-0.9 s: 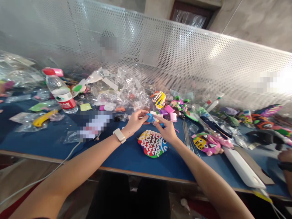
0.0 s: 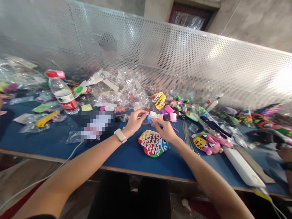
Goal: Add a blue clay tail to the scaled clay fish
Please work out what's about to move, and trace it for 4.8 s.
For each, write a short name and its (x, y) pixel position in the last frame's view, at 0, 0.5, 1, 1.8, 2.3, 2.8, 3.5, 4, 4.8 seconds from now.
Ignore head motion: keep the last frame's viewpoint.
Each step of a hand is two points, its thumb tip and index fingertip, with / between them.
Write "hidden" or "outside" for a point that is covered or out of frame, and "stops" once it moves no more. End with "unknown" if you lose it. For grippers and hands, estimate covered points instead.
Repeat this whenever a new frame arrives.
small lump of blue clay: (161, 125) (161, 125) (161, 124) (161, 124) (166, 121) (168, 123) (167, 124) (166, 124) (166, 122)
left hand: (150, 113)/(149, 115) (151, 115)/(149, 113) (151, 116)/(150, 113) (156, 120)/(150, 124) (153, 116)/(149, 119) (150, 114)/(146, 118) (151, 115)/(148, 118) (151, 115)/(147, 119) (153, 120)/(152, 119)
right hand: (154, 123)/(150, 123) (154, 122)/(152, 115) (154, 120)/(152, 116) (154, 122)/(153, 121) (161, 118)/(162, 120) (165, 114)/(167, 116) (158, 122)/(156, 121) (156, 122)/(156, 121) (157, 119)/(156, 119)

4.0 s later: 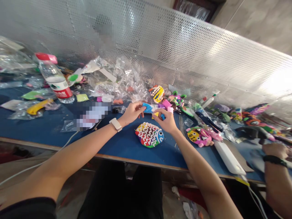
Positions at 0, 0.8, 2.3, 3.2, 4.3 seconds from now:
blue clay in clear plastic packet: (148, 108) (149, 115) (149, 119) (148, 123) (151, 116)
left hand: (149, 107)/(144, 111) (150, 112)/(149, 112) (151, 114)/(149, 115) (150, 116)/(148, 118) (149, 110)/(147, 113)

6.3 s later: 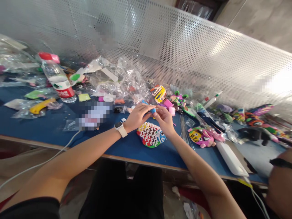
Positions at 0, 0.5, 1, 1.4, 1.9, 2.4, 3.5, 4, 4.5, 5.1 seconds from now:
small lump of blue clay: (153, 111) (157, 111) (154, 115) (153, 116) (154, 115) (167, 108) (161, 111) (160, 109) (153, 111) (155, 112)
left hand: (151, 113)/(156, 107) (138, 105)/(140, 98) (109, 113)/(103, 96) (111, 112)/(110, 103) (127, 116)/(127, 117) (143, 116)/(142, 117) (143, 115)/(142, 117) (144, 113)/(148, 110) (152, 114)/(154, 109) (156, 113)/(155, 114)
right hand: (153, 113)/(154, 107) (154, 112)/(153, 109) (150, 116)/(149, 114) (150, 117)/(149, 114) (151, 116)/(150, 114) (165, 106)/(164, 105) (162, 108)/(159, 109) (159, 109)/(156, 108) (154, 114)/(154, 109) (154, 114)/(154, 110)

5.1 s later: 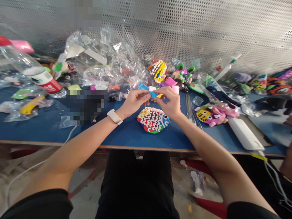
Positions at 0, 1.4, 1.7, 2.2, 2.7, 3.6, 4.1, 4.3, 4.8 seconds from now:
small lump of blue clay: (153, 94) (149, 96) (141, 90) (144, 88) (144, 92) (147, 91) stops
left hand: (154, 95)/(153, 97) (157, 99)/(154, 97) (143, 88)/(147, 87) (143, 87)/(144, 91) (143, 87)/(149, 90) (145, 88)/(148, 89) (146, 88)/(146, 95) (144, 86)/(143, 98) (144, 86)/(141, 100)
right hand: (152, 97)/(152, 92) (149, 102)/(147, 94) (168, 90)/(160, 93) (147, 91)/(138, 85) (142, 94)/(138, 87) (145, 92)/(141, 86) (144, 93)/(142, 85) (144, 93)/(142, 87) (143, 95)/(139, 87)

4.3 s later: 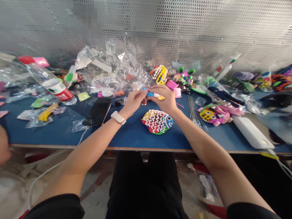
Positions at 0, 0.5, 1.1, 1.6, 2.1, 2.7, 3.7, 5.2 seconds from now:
small lump of blue clay: (150, 94) (150, 96) (151, 94) (142, 103) (148, 95) (150, 95) (150, 93) (149, 92)
left hand: (148, 90)/(148, 101) (148, 90)/(146, 103) (145, 90)/(145, 102) (134, 90)/(141, 90) (150, 99)/(153, 89) (151, 98)/(154, 91) (152, 97)/(154, 91) (150, 95)/(150, 91)
right hand: (148, 96)/(146, 91) (147, 98)/(143, 91) (148, 97)/(145, 91) (137, 108)/(136, 104) (151, 91)/(149, 96) (151, 93)/(149, 99) (152, 92)/(150, 98) (150, 90)/(150, 91)

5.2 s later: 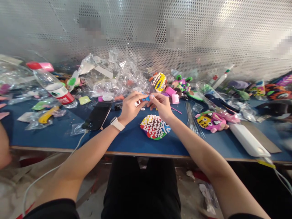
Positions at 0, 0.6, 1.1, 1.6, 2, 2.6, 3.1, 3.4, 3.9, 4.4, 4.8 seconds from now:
small lump of blue clay: (148, 98) (147, 98) (147, 96) (147, 95) (144, 93) (143, 93) (143, 94) (146, 97) stops
left hand: (148, 101)/(149, 97) (147, 101)/(148, 95) (147, 99)/(146, 95) (146, 99)/(146, 95) (144, 96)/(143, 92) (145, 97)/(144, 91) (144, 97)/(144, 92) (146, 100)/(148, 93) stops
right hand: (149, 96)/(149, 97) (147, 97)/(147, 95) (148, 98)/(147, 93) (151, 96)/(146, 88) (149, 100)/(146, 85) (142, 108)/(150, 85) (145, 106)/(147, 86) (147, 97)/(146, 95) (148, 97)/(147, 95) (150, 95)/(146, 98) (149, 97)/(147, 95)

